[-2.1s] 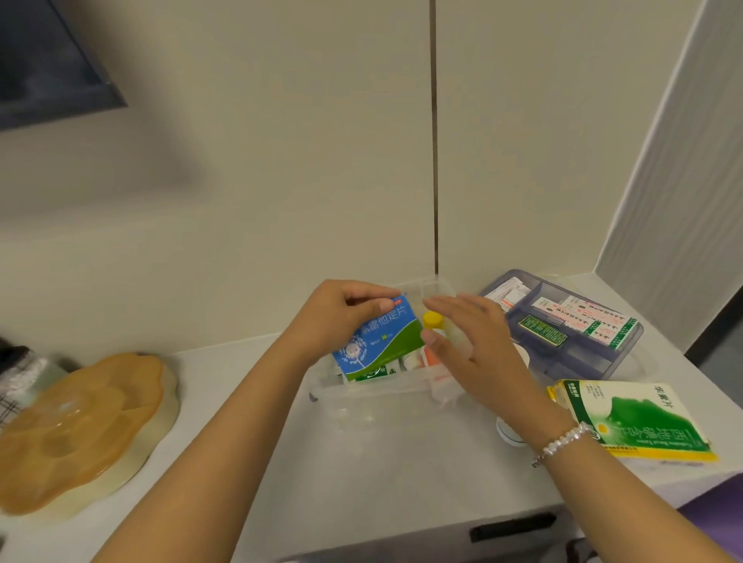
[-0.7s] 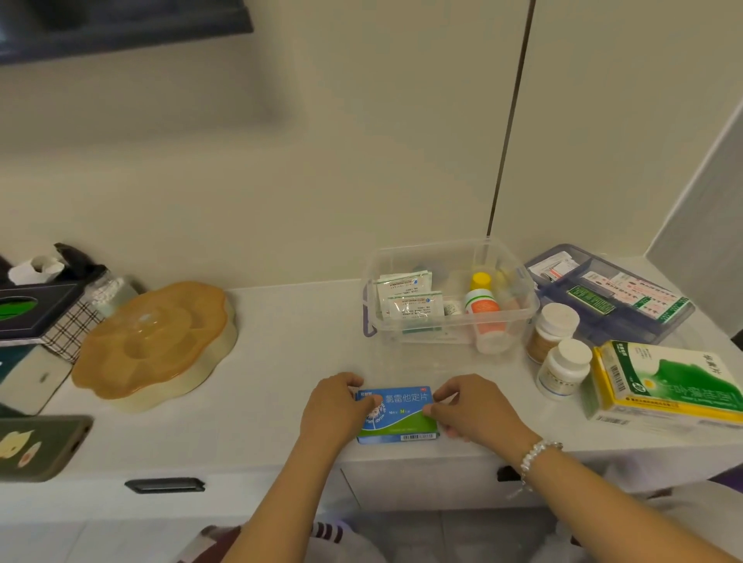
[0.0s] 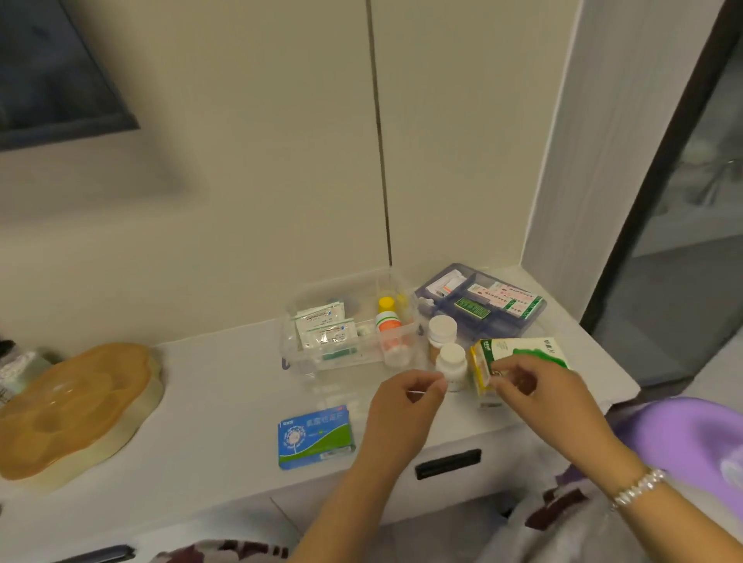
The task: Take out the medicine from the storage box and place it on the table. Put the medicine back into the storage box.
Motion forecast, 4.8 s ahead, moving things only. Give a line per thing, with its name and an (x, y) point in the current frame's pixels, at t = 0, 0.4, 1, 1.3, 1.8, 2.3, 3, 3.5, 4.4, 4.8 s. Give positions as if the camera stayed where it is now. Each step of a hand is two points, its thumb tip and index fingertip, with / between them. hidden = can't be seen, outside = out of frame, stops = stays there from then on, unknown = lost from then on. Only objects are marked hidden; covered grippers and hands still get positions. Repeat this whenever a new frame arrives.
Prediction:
green and white medicine box: (522, 354) (527, 359) (531, 352) (519, 336) (401, 294) (326, 287) (308, 324) (314, 339) (301, 344) (301, 344)
yellow medicine box: (481, 371) (526, 382) (529, 375) (516, 361) (385, 321) (271, 300) (253, 305) (262, 301) stops
left hand: (443, 378)/(450, 380) (493, 371)/(499, 377) (486, 362)/(486, 353) (475, 346)/(479, 340) (347, 314)/(341, 295) (261, 313)/(246, 298) (249, 320)/(236, 323) (254, 318)/(242, 317) stops
right hand: (490, 379)/(486, 365) (550, 362)/(563, 345) (549, 353)/(553, 349) (540, 335)/(545, 328) (430, 293)/(440, 279) (363, 284)/(367, 263) (342, 319)/(340, 309) (355, 332)/(370, 338) (350, 329)/(351, 333) (345, 332)/(359, 335)

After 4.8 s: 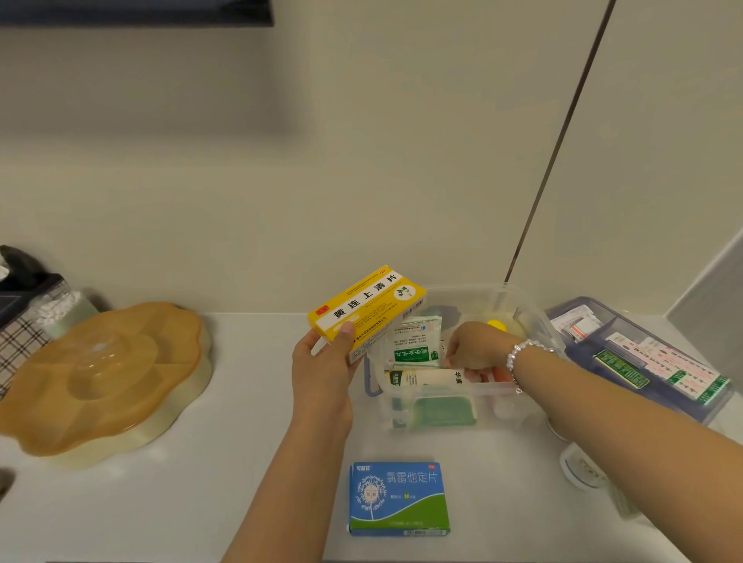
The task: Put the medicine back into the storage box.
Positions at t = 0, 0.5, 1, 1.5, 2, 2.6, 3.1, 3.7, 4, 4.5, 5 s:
yellow medicine box: (367, 309) (367, 311) (374, 312) (437, 333) (446, 366) (435, 382) (457, 389) stops
white medicine box with landscape picture: (670, 498) (670, 498) (670, 498) (670, 498) (670, 498) (670, 498) (670, 498) (670, 498) (682, 489) (738, 507) (676, 409)
left hand: (350, 323)/(334, 317) (350, 325)/(335, 319) (349, 322)/(338, 310) (374, 320)/(379, 319) (391, 331)/(374, 317) (385, 325)/(374, 319) (421, 332)/(409, 312) (640, 462)/(629, 495) (665, 502)/(667, 507) (701, 514)/(701, 500) (635, 414)/(616, 383)
right hand: (445, 361)/(457, 365) (438, 328)/(437, 332) (452, 298)/(442, 307) (465, 291)/(453, 292) (459, 324)/(472, 344) (459, 358)/(468, 357) (541, 332)/(524, 323) (684, 469)/(694, 436) (686, 496)/(706, 475) outside (698, 419)/(708, 402)

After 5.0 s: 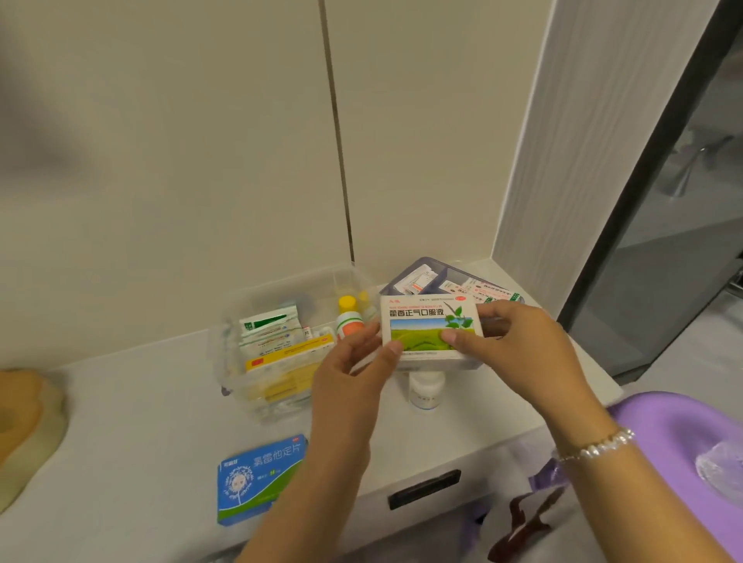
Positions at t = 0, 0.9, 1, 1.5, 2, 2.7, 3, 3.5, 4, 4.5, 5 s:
white medicine box with landscape picture: (431, 327) (259, 314) (259, 325) (269, 352) stops
white pill bottle with blue stripe: (426, 388) (426, 388) (426, 388) (426, 388) (426, 388) (425, 379) (428, 379) (390, 375) (348, 339) (347, 312) (355, 330)
pill bottle with brown label: (409, 347) (409, 347) (409, 347) (409, 347) (409, 347) (412, 339) (413, 338) (412, 344) (407, 332) (382, 317) (387, 315)
left hand: (398, 340)/(386, 320) (218, 325)/(227, 317) (220, 331)/(227, 324) (235, 337)/(208, 318) (250, 335)/(229, 309) (423, 367)/(422, 349) (439, 376)/(426, 348) (391, 361)/(382, 332) (338, 313)/(335, 293) (348, 277)/(344, 283) (363, 302)/(354, 301)
right hand: (441, 329)/(455, 315) (280, 301)/(288, 285) (281, 306)/(284, 295) (294, 341)/(312, 345) (313, 309)/(310, 295) (419, 338)/(407, 326) (419, 326)/(410, 322) (409, 343)/(407, 322) (407, 300)/(402, 287) (383, 276)/(377, 274) (388, 273)/(382, 273)

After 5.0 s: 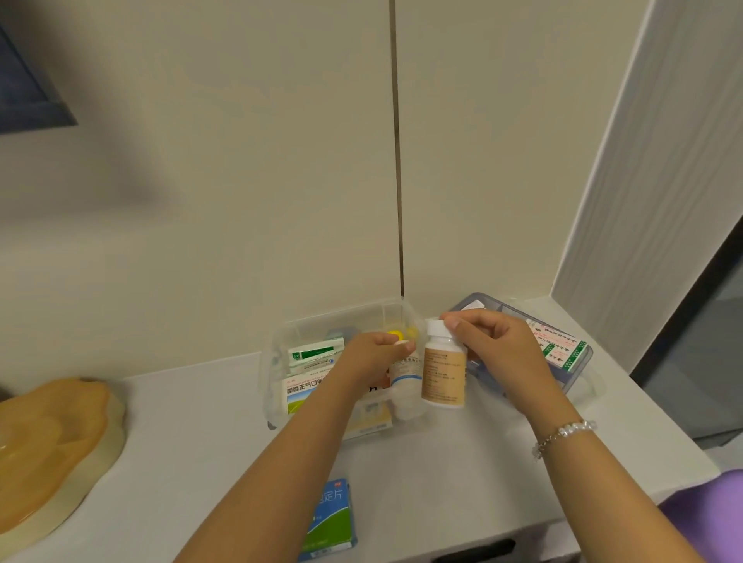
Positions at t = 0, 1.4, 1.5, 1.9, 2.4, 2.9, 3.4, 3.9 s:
pill bottle with brown label: (443, 364) (368, 344) (365, 352) (376, 371) (375, 379) stops
purple compartment tray: (525, 341) (525, 341) (525, 341) (525, 341) (525, 341) (525, 341) (525, 341) (510, 348)
left hand: (415, 343)/(403, 339) (365, 309)/(364, 308) (366, 316)/(361, 317) (376, 338)/(368, 352) (382, 355)/(371, 348) (381, 340)/(371, 340) (455, 333)/(466, 339) (506, 369)/(497, 368)
right hand: (446, 319)/(439, 317) (411, 319)/(406, 306) (413, 326)/(405, 314) (408, 350)/(397, 341) (408, 351)/(397, 343) (412, 358)/(401, 344) (536, 359)/(534, 344) (544, 389)/(548, 406)

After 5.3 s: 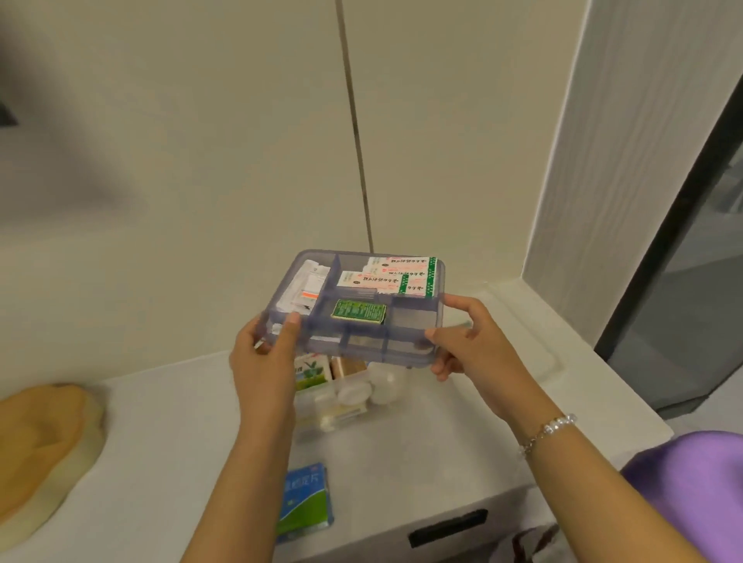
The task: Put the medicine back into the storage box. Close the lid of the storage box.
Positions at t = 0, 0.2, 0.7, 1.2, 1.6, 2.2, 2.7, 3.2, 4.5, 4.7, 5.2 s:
purple compartment tray: (358, 304) (341, 317) (322, 335) stops
clear lid with purple handle: (511, 331) (511, 331) (511, 331) (511, 331) (511, 331) (511, 331) (511, 331) (511, 331) (319, 286) (310, 312) (313, 320)
left hand: (290, 313)/(270, 306) (258, 333)/(255, 331) (234, 353)/(242, 368) (241, 358)/(235, 366) (244, 357)/(237, 351) (300, 341)/(296, 330) (450, 375)/(455, 362) (472, 381)/(461, 361) (345, 279)/(288, 224) (279, 289)/(221, 243) (228, 327)/(211, 309)
right hand: (424, 327)/(434, 296) (413, 323)/(409, 293) (395, 311)/(379, 296) (391, 318)/(376, 305) (390, 319)/(391, 302) (428, 316)/(425, 319) (505, 390)/(506, 379) (505, 382)/(503, 385) (399, 285)/(402, 252) (418, 276)/(404, 257) (391, 301)/(404, 279)

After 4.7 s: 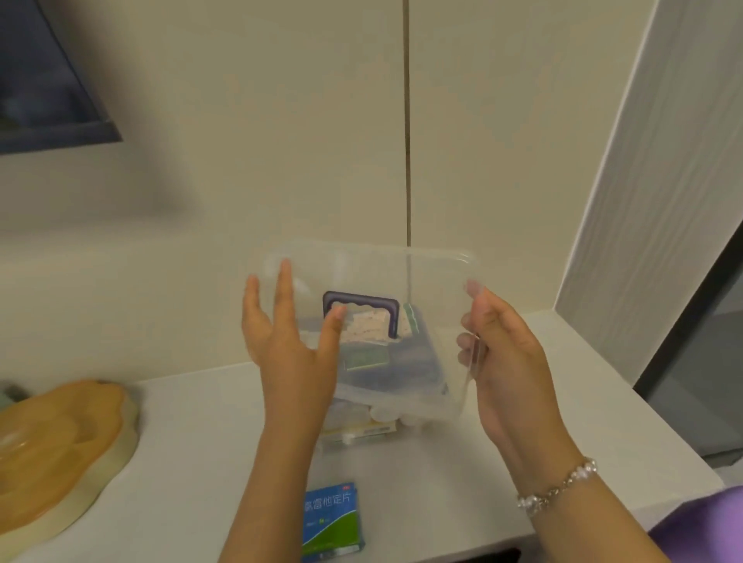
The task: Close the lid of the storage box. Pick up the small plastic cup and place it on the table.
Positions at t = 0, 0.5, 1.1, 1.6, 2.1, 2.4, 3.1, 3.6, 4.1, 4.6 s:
purple compartment tray: (366, 354) (366, 354) (366, 354) (366, 354) (366, 354) (366, 354) (355, 331) (355, 331) (359, 337) (359, 337)
clear lid with purple handle: (369, 327) (360, 336) (360, 346) (361, 345) (359, 345) (360, 345) (355, 325) stops
clear plastic storage box: (369, 397) (369, 397) (369, 397) (369, 397) (369, 397) (369, 397) (357, 370) stops
left hand: (337, 304)/(287, 256) (276, 337)/(259, 318) (288, 354)/(270, 344) (288, 355)/(261, 358) (284, 354)/(285, 340) (296, 362)/(276, 351) (294, 359)/(277, 348) (298, 364)/(269, 358) (520, 430)/(527, 413) outside
right hand: (480, 300)/(460, 281) (436, 323)/(447, 301) (420, 331)/(433, 311) (418, 334)/(430, 343) (422, 330)/(425, 313) (416, 351)/(427, 336) (416, 330)/(422, 318) (427, 334)/(435, 327) (629, 432)/(609, 403) outside

